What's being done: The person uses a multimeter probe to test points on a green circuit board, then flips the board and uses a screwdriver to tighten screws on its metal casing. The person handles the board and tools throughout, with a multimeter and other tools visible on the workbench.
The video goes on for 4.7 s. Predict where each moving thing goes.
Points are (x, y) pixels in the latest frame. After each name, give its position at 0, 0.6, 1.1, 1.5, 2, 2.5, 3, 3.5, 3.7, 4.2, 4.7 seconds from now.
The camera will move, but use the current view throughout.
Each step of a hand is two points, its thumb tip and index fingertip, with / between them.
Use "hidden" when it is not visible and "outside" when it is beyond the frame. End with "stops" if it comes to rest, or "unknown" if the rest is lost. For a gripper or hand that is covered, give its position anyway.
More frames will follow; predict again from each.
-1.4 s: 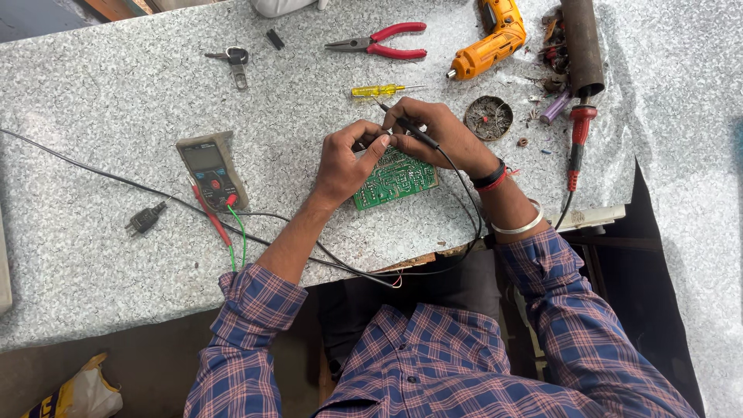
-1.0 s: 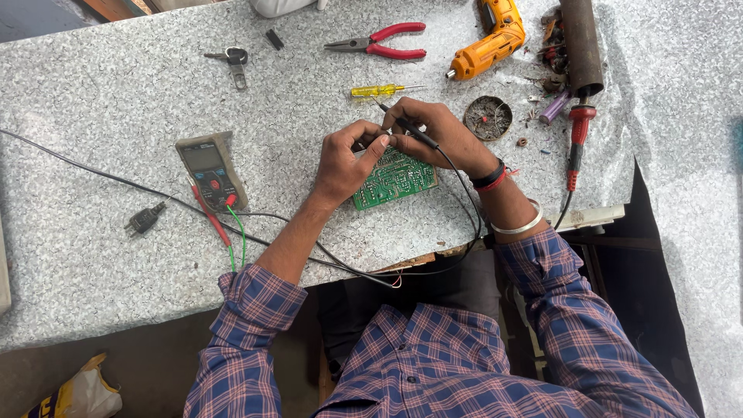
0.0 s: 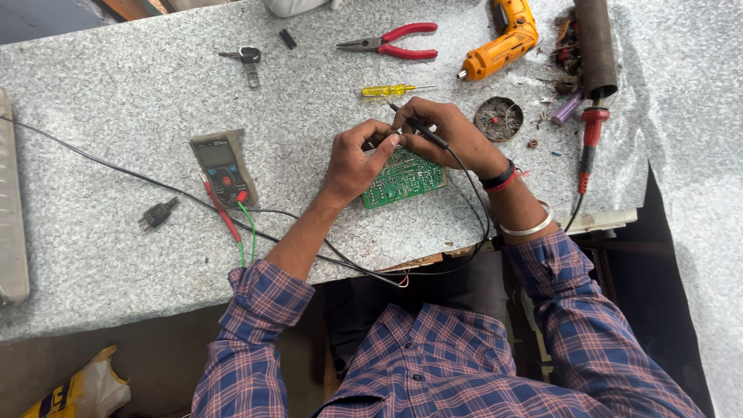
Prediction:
left hand: (395, 140)/(393, 137) (397, 140)/(395, 138) (397, 139)/(394, 138) (395, 139)/(393, 138) (397, 138)/(394, 137) (396, 138)/(393, 137) (396, 139)/(394, 137) (395, 138)/(392, 138) (396, 139)/(392, 139) (381, 125)/(387, 141) (397, 140)/(388, 145)
right hand: (398, 143)/(398, 128) (398, 144)/(398, 127) (397, 144)/(398, 128) (397, 143)/(399, 128) (398, 143)/(398, 128) (398, 143)/(400, 129) (398, 144)/(399, 127) (397, 143)/(399, 128) (397, 143)/(400, 127) (396, 165)/(401, 139) (393, 160)/(399, 141)

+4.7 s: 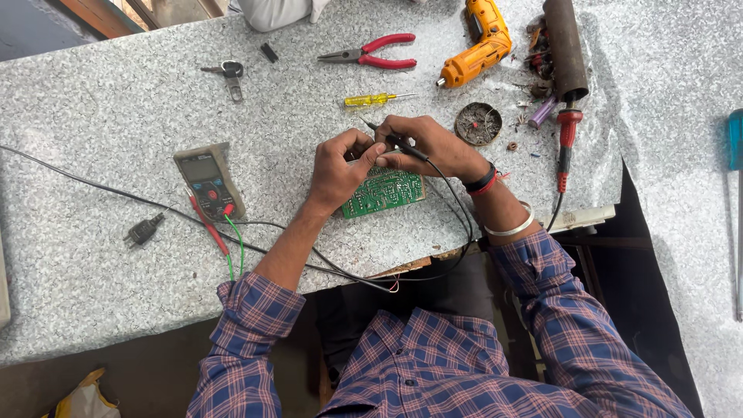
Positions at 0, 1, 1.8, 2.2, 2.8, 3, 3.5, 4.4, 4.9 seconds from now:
black multimeter probe: (398, 142) (407, 134) (405, 111) (411, 131) stops
right hand: (379, 167)/(384, 148) (382, 145)/(400, 137) (431, 119)/(397, 121) (388, 138)/(394, 136) (381, 145)/(390, 143) stops

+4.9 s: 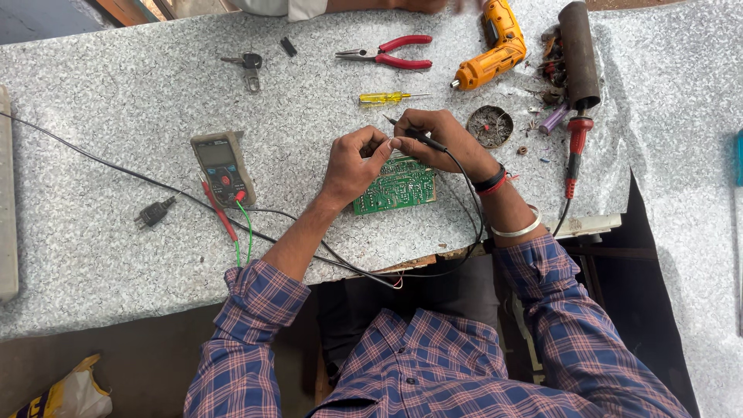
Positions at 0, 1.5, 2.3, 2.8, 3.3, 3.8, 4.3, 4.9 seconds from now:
right hand: (393, 145)/(403, 143) (394, 146)/(404, 145) (392, 145)/(402, 144) (393, 145)/(401, 143) (390, 148)/(397, 142) (393, 142)/(400, 142) (393, 149)/(401, 144) (392, 165)/(399, 155)

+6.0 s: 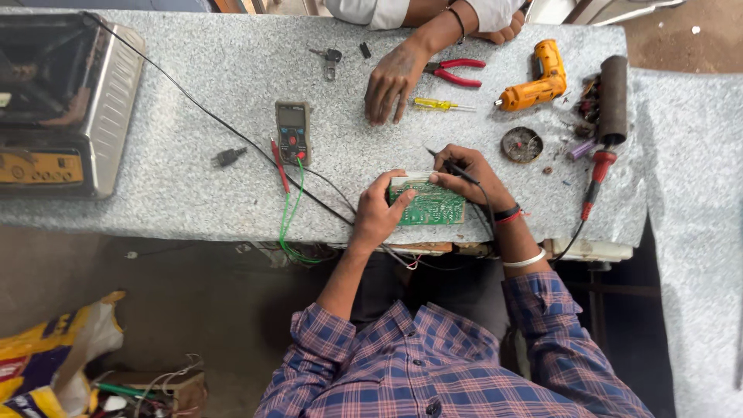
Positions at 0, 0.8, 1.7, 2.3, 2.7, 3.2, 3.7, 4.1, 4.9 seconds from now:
left hand: (414, 193)/(404, 174) (398, 188)/(402, 183) (405, 190)/(406, 184) (410, 190)/(411, 184) (412, 191)/(413, 186) (408, 185)/(415, 186) (407, 181)/(414, 185) (416, 194)/(415, 185) (415, 191)/(415, 185)

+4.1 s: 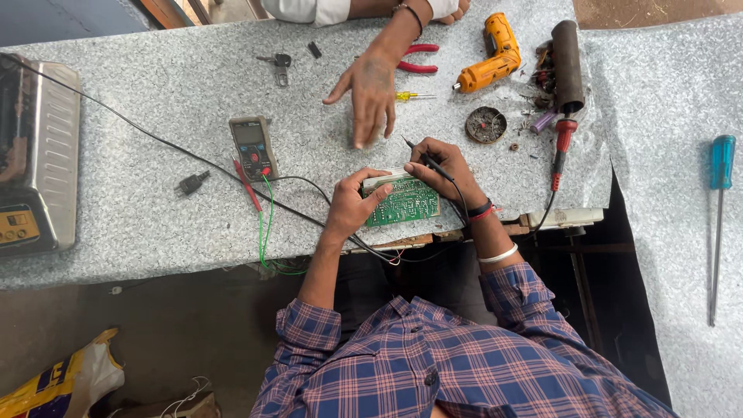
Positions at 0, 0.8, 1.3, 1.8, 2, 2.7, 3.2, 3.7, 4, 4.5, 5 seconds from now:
green circuit board: (401, 197) (401, 197) (402, 196) (401, 196) (401, 196) (402, 190) (406, 179) (392, 185) (394, 188) (403, 185) (406, 183)
left hand: (391, 187)/(389, 177) (390, 184)/(390, 177) (390, 183)/(389, 176) (390, 183)/(389, 176) (390, 184)/(389, 176) (390, 176)/(388, 170) (397, 165)/(391, 153) (386, 166)/(381, 162) (386, 168)/(382, 164) (394, 167)/(389, 163) (400, 165)/(397, 158)
right hand: (407, 168)/(416, 166) (406, 166)/(416, 164) (407, 166)/(416, 164) (407, 166)/(417, 164) (407, 167)/(417, 164) (412, 158)/(418, 154) (415, 153)/(420, 145) (402, 159)/(407, 152) (403, 159)/(408, 154) (411, 157)/(415, 151) (417, 154)/(422, 150)

